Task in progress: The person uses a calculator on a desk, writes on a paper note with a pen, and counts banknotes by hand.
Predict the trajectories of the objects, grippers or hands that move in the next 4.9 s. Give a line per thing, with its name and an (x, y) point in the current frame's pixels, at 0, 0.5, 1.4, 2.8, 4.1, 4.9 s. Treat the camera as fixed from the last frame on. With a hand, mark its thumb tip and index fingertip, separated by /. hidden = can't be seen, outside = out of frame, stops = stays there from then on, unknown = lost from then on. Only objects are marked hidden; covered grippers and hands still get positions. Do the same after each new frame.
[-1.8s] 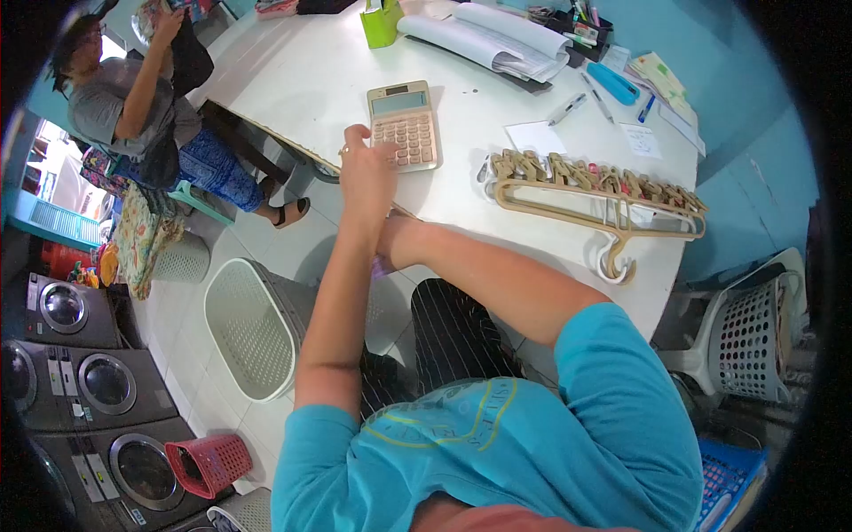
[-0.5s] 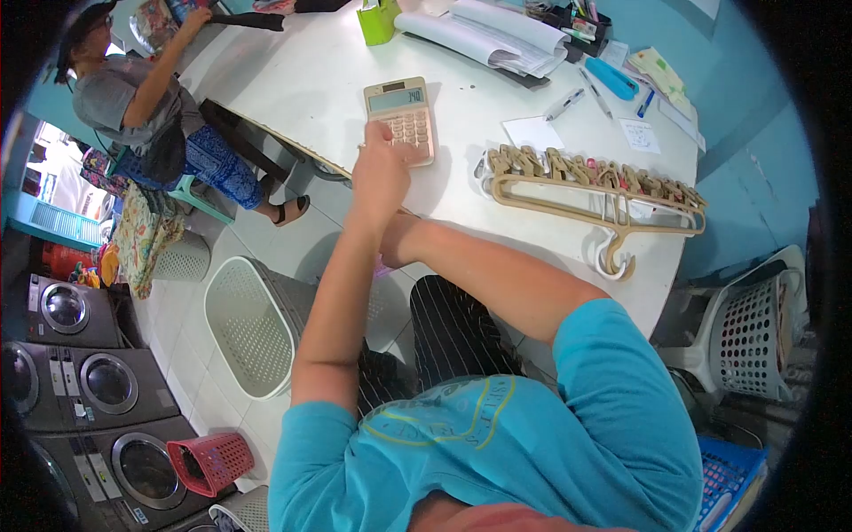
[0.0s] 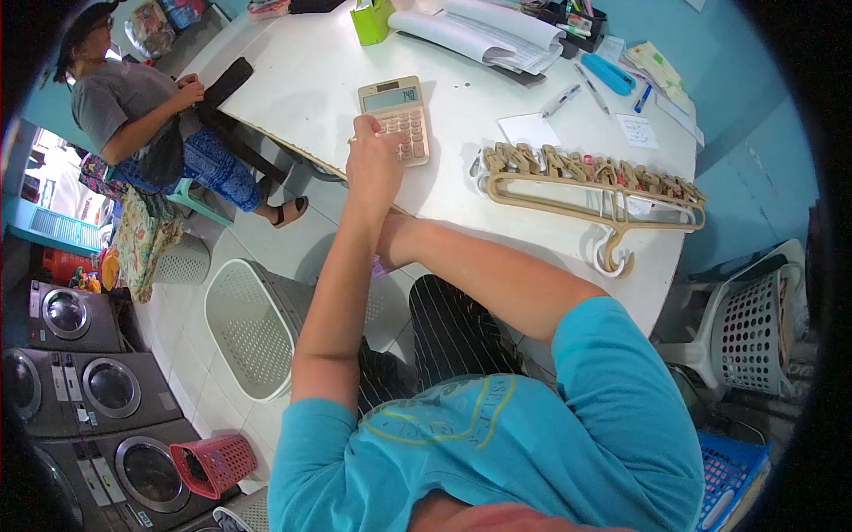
left hand: (390, 152)/(405, 138) (354, 170)/(366, 152) (401, 168)/(418, 152) (372, 172)/(372, 149) (390, 179)/(409, 155) (395, 177)/(414, 158)
right hand: (369, 262)/(354, 245) (392, 260)/(386, 253) (363, 262)/(364, 252) (368, 260)/(373, 251) stops

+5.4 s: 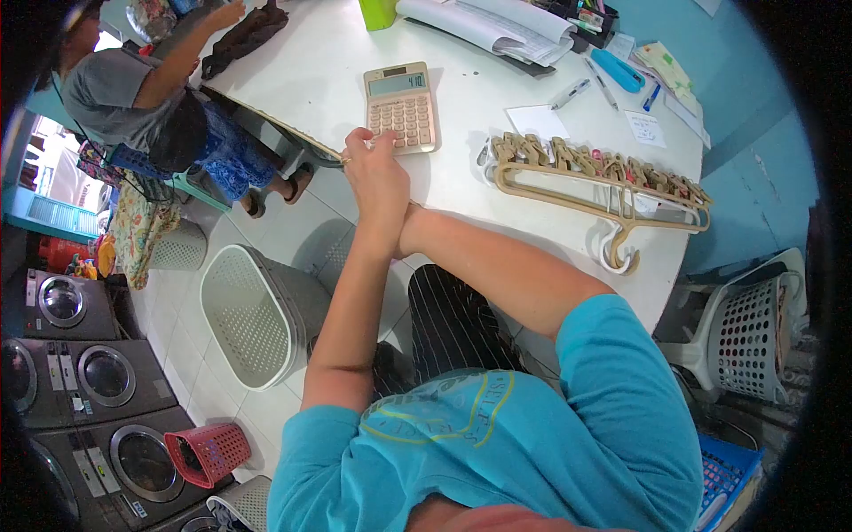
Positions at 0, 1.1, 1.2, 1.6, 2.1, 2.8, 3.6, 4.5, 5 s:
right hand: (370, 251)/(372, 238) (382, 256)/(384, 237) (379, 255)/(386, 238) (386, 254)/(387, 235) (388, 256)/(384, 235) (385, 254)/(387, 236) (374, 250)/(373, 230) (391, 259)/(389, 245) (393, 262)/(390, 248)

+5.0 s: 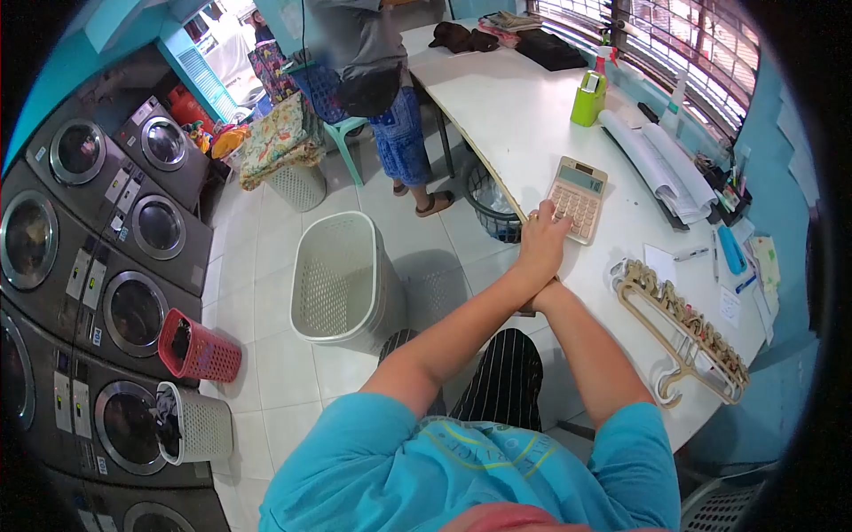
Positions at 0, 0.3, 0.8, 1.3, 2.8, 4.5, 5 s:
left hand: (558, 232)/(569, 220) (558, 232)/(569, 221) (557, 230)/(566, 217) (556, 233)/(565, 216) (567, 238)/(564, 213) (551, 81)/(568, 50) unknown
right hand: (507, 308)/(509, 298) (505, 308)/(506, 298) (500, 302)/(502, 293) (499, 294)/(505, 288) (491, 311)/(489, 300) (517, 300)/(517, 292) (519, 306)/(520, 295)

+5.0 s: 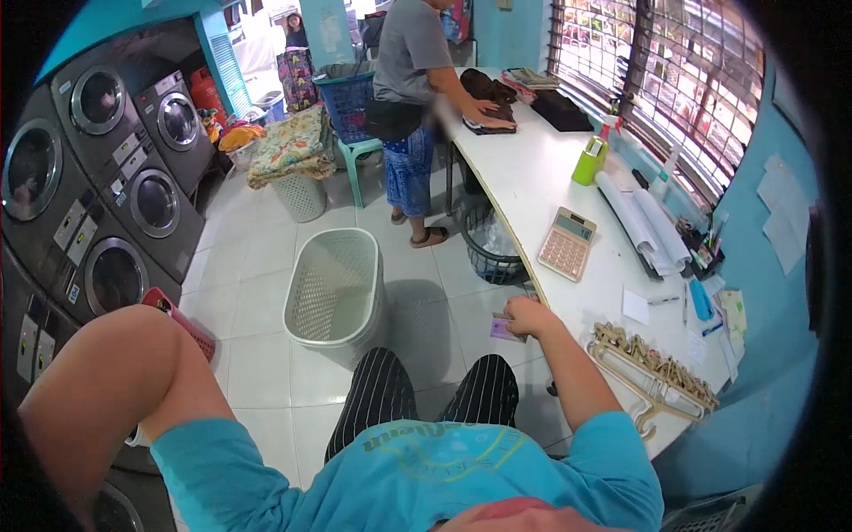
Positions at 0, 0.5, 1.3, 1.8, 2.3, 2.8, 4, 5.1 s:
right hand: (509, 331)/(511, 322) (510, 329)/(513, 325) (511, 333)/(509, 325) (512, 331)/(512, 323) (512, 331)/(511, 323) (512, 333)/(512, 324) (509, 324)/(502, 307) (493, 329)/(479, 314)

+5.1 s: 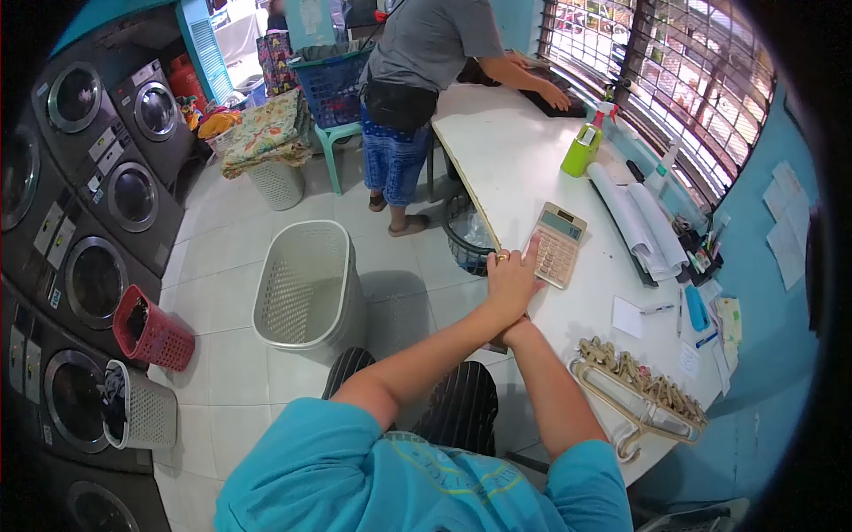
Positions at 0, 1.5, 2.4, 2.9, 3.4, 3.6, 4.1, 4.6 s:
clear ballpoint pen with dark grip: (656, 310) (635, 290) (603, 312) (611, 316) (546, 298) (635, 310) (619, 302) (552, 300)
small white notepad: (627, 317) (627, 317) (627, 317) (627, 317) (627, 317) (627, 317) (627, 316) (565, 310)
folded purple banknotes: (495, 347) (478, 339) hidden hidden hidden (492, 346) (483, 346) (475, 345)
left hand: (540, 285)/(534, 234) (642, 288)/(646, 277) (635, 365)/(643, 379) (656, 388)/(643, 431) (712, 428)/(703, 430) (646, 318)/(644, 300) (607, 321)/(620, 299) (542, 324)/(559, 297)
right hand: (467, 338)/(452, 321) (463, 314)/(462, 292) (464, 332)/(461, 312) (451, 331)/(446, 309) (465, 313)/(462, 287) (471, 317)/(466, 291) (475, 321)/(468, 298) (481, 332)/(478, 315)

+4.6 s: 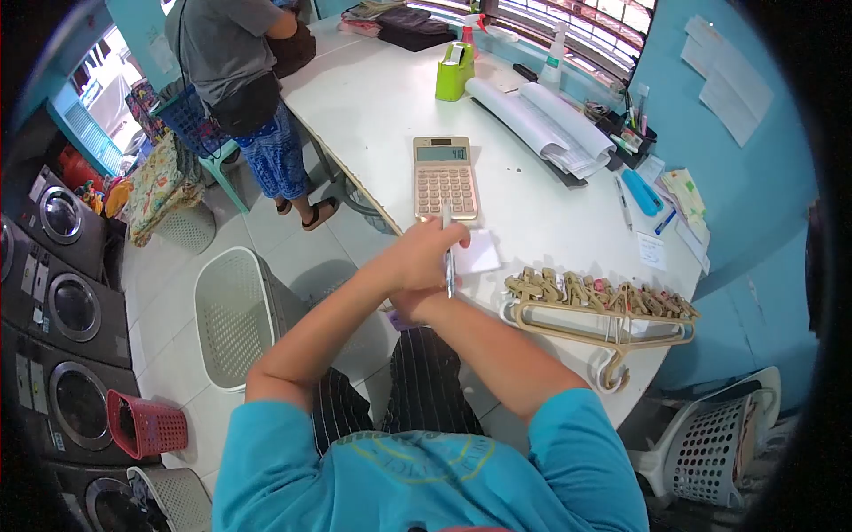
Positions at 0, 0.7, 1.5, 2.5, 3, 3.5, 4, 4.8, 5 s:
clear ballpoint pen with dark grip: (449, 250) (418, 219) (404, 201) (408, 218) (414, 201) (405, 204) (407, 209) stops
small white notepad: (474, 253) (468, 244) (462, 246) (453, 242) (455, 247) stops
folded purple banknotes: (401, 321) (380, 319) hidden hidden hidden hidden hidden hidden hidden
left hand: (452, 279)/(459, 243) (453, 205)/(454, 209) (445, 211)/(435, 215) (425, 197)/(423, 192) (452, 205)/(440, 218) (444, 205)/(426, 224) stops
right hand: (401, 305)/(392, 288) (387, 316)/(379, 300) (399, 315)/(398, 298) (414, 322)/(413, 300) (420, 334)/(417, 305) stops

